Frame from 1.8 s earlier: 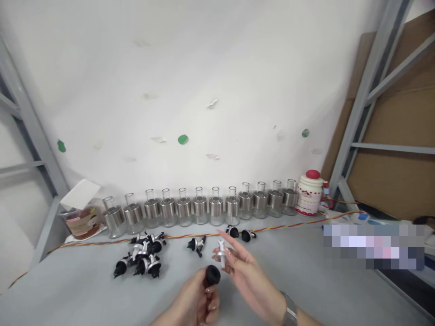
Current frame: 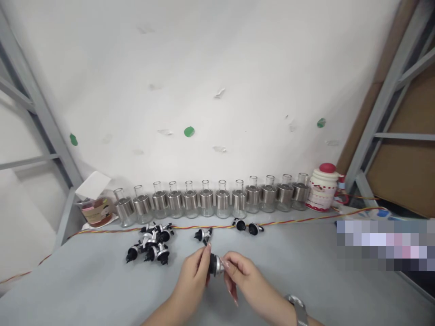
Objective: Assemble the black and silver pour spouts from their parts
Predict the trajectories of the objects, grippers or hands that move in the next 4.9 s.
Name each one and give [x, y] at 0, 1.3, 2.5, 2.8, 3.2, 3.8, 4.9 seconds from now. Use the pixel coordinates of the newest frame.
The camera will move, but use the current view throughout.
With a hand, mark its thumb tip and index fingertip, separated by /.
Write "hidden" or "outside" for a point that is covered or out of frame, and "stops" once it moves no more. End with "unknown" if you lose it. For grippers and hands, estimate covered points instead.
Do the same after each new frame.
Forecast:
black rubber stopper base: [212, 264] [211, 269] [212, 269] [207, 267] [210, 280] [211, 282] hidden
silver spout body: [219, 265] [218, 268] [217, 269] [213, 266] [216, 280] [217, 281] [216, 289]
left hand: [211, 247]/[212, 269] [208, 253]/[217, 269] [211, 250]/[216, 273] [212, 244]/[213, 271] [217, 252]/[214, 282] [214, 252]/[215, 282] [209, 266]/[217, 291]
right hand: [222, 258]/[224, 273] [228, 268]/[223, 277] [220, 259]/[220, 282] [220, 276]/[218, 270] [224, 288]/[222, 285] [226, 286]/[226, 294] [227, 286]/[219, 301]

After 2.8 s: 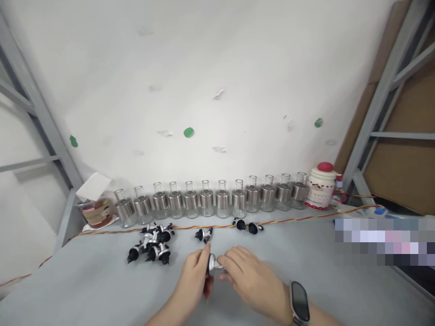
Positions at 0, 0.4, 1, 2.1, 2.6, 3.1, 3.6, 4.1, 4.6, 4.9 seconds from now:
black rubber stopper base: [208, 265] [211, 278] [212, 280] hidden [215, 268] [215, 269] [217, 268] [221, 254] [216, 261] [217, 261]
silver spout body: [214, 264] [217, 278] [219, 279] [217, 287] [221, 267] [226, 272] [228, 272] [229, 260] [223, 264] [224, 264]
left hand: [213, 243]/[214, 269] [218, 250]/[215, 279] [214, 251]/[216, 280] [210, 264]/[218, 288] [212, 248]/[218, 277] [226, 262]/[219, 277] [225, 261]/[221, 276] [208, 242]/[215, 267] unknown
right hand: [221, 274]/[219, 268] [225, 285]/[223, 283] [227, 283]/[227, 291] [228, 283]/[220, 298] [223, 254]/[224, 276] [221, 259]/[225, 280] [223, 257]/[227, 277] [232, 244]/[223, 268] [224, 248]/[221, 270] [226, 249]/[228, 270]

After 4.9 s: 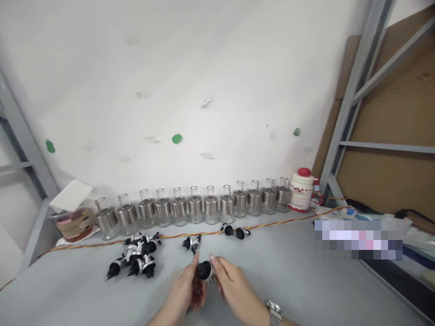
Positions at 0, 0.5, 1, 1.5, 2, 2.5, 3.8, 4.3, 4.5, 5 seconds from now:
black rubber stopper base: [203, 271] [204, 274] [208, 280] [213, 276] [205, 271] [210, 274] [206, 272] [202, 273] stops
silver spout body: [211, 273] [210, 281] hidden hidden hidden hidden [207, 260] [206, 263] stops
left hand: [199, 250]/[205, 283] [201, 252]/[203, 287] [207, 262]/[212, 274] [210, 266]/[211, 284] [203, 257]/[209, 275] [209, 266]/[211, 285] [208, 260]/[208, 258] [203, 253]/[210, 269] [204, 254]/[211, 271] [203, 255]/[210, 273]
right hand: [213, 257]/[214, 279] [211, 261]/[211, 281] [209, 261]/[204, 272] [214, 258]/[206, 257] [209, 273]/[200, 254] [214, 258]/[198, 263] [212, 259]/[206, 246] [213, 258]/[209, 247] unknown

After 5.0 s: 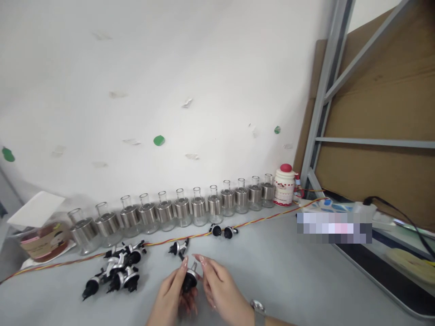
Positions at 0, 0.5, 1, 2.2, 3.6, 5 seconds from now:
black rubber stopper base: [188, 283] [189, 283] [189, 282] [179, 269] [164, 261] [188, 292]
silver spout body: [193, 272] [192, 270] [192, 270] [180, 257] [163, 251] [194, 284]
black flip lever cap: [181, 256] [181, 256] [181, 256] hidden hidden [202, 279]
left hand: [189, 261]/[197, 279] [189, 261]/[198, 279] [189, 261]/[197, 278] [176, 251]/[186, 263] [160, 245]/[170, 252] [193, 264]/[199, 279]
right hand: [203, 258]/[193, 265] [202, 257]/[196, 276] [202, 256]/[195, 275] [201, 253]/[195, 246] [189, 266]/[193, 267] [210, 271]/[214, 258]

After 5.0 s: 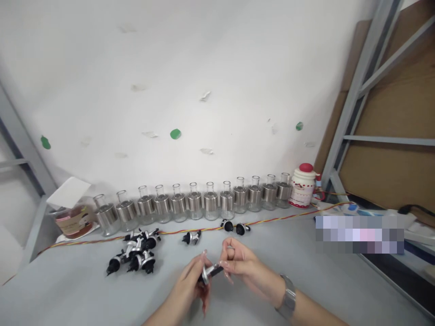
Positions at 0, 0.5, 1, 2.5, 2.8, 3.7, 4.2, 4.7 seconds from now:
black rubber stopper base: [201, 280] [199, 281] [197, 281] [197, 281] [197, 283] [199, 288] stops
silver spout body: [207, 273] [208, 275] [204, 276] [203, 278] [201, 276] [204, 282] stops
left hand: [206, 255]/[212, 270] [223, 277]/[211, 278] [218, 274]/[208, 282] [218, 274]/[211, 283] [215, 269]/[209, 282] [209, 262]/[210, 281] [207, 263]/[208, 288] [206, 260]/[205, 292]
right hand: [225, 263]/[228, 252] [225, 264]/[229, 257] [222, 265]/[222, 256] [224, 266]/[222, 239] [221, 263]/[218, 244] [219, 262]/[222, 280] [218, 265]/[220, 281] [215, 270]/[218, 288]

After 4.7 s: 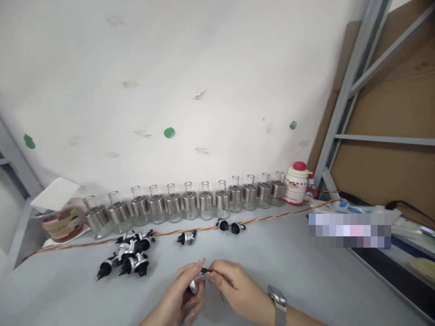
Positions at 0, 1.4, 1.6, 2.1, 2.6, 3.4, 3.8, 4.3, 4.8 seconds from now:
black rubber stopper base: [190, 290] hidden hidden [188, 282] [184, 274] [194, 280] [194, 282] [196, 284] [191, 277]
silver spout body: [195, 285] hidden hidden [193, 276] [189, 267] [199, 271] [198, 271] [200, 272] [195, 264]
black flip lever cap: [205, 271] [221, 295] [221, 293] [205, 262] [197, 252] [204, 255] [203, 254] [204, 254] [199, 249]
tiny black plug: hidden [197, 235] [205, 242] [224, 243] [219, 245] [209, 256] [206, 255] [208, 256] [203, 252]
left hand: [200, 260]/[199, 294] [218, 280]/[211, 298] [217, 277]/[210, 298] [199, 254]/[199, 280] [192, 249]/[193, 272] [195, 253]/[207, 275] [198, 253]/[206, 277] [199, 255]/[209, 280] [190, 250]/[201, 270]
right hand: [210, 271]/[212, 289] [201, 238]/[194, 238] [209, 245]/[202, 245] [224, 238]/[225, 238] [221, 243]/[219, 245] [212, 256]/[210, 257] [211, 255]/[207, 260] [210, 256]/[207, 258] [207, 261]/[200, 252]

